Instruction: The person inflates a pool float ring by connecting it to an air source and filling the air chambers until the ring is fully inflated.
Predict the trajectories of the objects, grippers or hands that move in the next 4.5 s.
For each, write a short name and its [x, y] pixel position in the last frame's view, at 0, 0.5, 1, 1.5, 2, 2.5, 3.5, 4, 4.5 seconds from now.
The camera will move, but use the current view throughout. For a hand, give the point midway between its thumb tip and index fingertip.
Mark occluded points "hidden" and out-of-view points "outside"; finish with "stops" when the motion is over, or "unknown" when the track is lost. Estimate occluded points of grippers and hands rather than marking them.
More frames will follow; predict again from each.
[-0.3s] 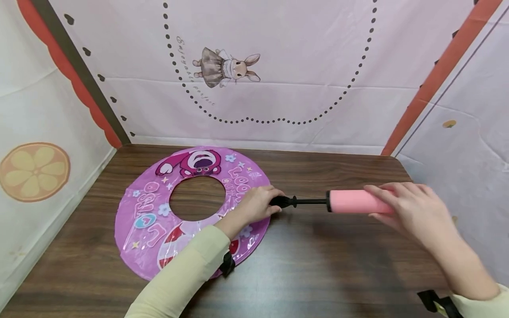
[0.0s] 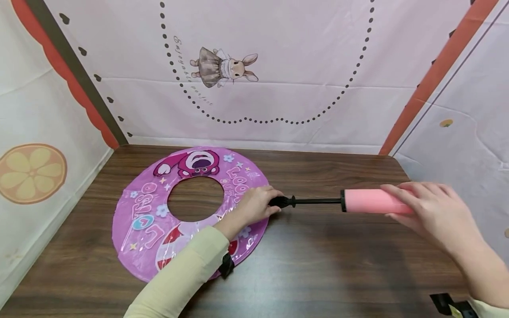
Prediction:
pink hand air pump: [363, 201] [314, 200] [334, 201] [361, 200] [315, 203] [334, 205] [315, 206] [368, 200] [318, 204]
right hand: [384, 201] [327, 199] [351, 200] [381, 200] [328, 205] [351, 205] [328, 207] [388, 201] [330, 206]

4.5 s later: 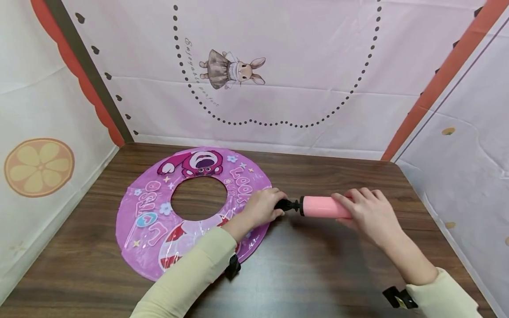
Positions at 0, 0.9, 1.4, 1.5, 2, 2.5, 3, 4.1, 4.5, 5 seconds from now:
pink hand air pump: [322, 207] [361, 206] [318, 206] [318, 206] [365, 205] [321, 204] [329, 205] [318, 204] [342, 206] [348, 205]
right hand: [334, 208] [378, 208] [329, 209] [330, 209] [383, 206] [333, 205] [342, 204] [328, 205] [359, 207] [367, 204]

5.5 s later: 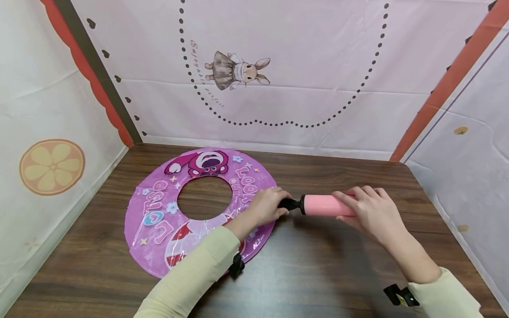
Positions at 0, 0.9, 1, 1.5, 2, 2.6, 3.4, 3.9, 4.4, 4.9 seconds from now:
pink hand air pump: [323, 205] [334, 203] [328, 202] [339, 206] [359, 207] [327, 206] [343, 205] [324, 203] [381, 204] [331, 203]
right hand: [332, 206] [343, 204] [339, 203] [352, 207] [375, 209] [336, 207] [356, 205] [337, 204] [402, 206] [342, 203]

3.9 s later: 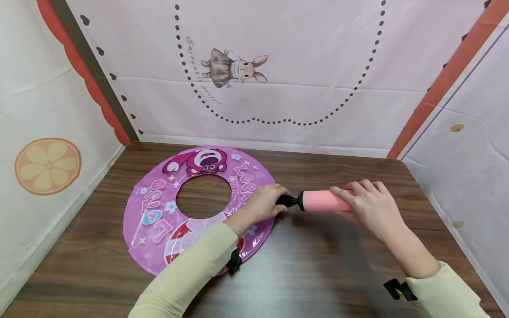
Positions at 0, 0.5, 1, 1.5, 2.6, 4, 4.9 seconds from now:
pink hand air pump: [322, 201] [378, 202] [328, 201] [334, 202] [318, 199] [317, 203] [358, 203]
right hand: [334, 202] [398, 204] [340, 201] [344, 202] [330, 200] [329, 204] [376, 203]

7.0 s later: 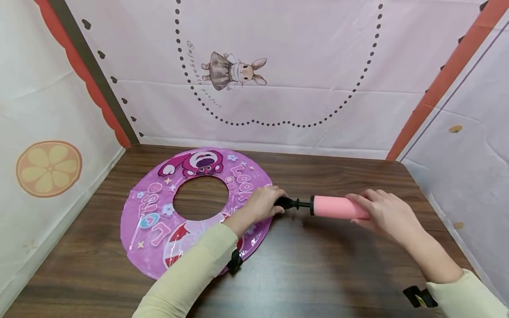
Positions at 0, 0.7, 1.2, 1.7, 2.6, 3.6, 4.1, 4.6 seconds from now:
pink hand air pump: [333, 207] [329, 200] [322, 203] [376, 203] [324, 203] [319, 203] [334, 205] [351, 203]
right hand: [345, 210] [343, 203] [334, 205] [394, 206] [334, 206] [332, 205] [349, 207] [366, 205]

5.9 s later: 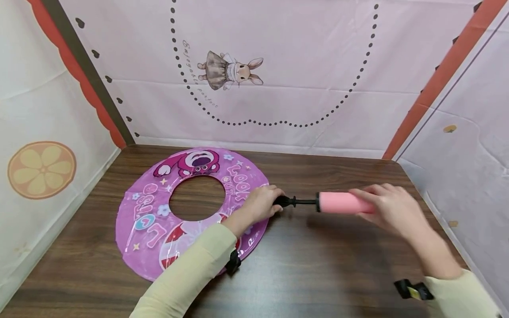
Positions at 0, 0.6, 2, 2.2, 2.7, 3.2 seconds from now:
pink hand air pump: [338, 202] [323, 201] [331, 203] [356, 202] [324, 202] [322, 202]
right hand: [351, 204] [333, 203] [342, 205] [374, 203] [338, 204] [335, 204]

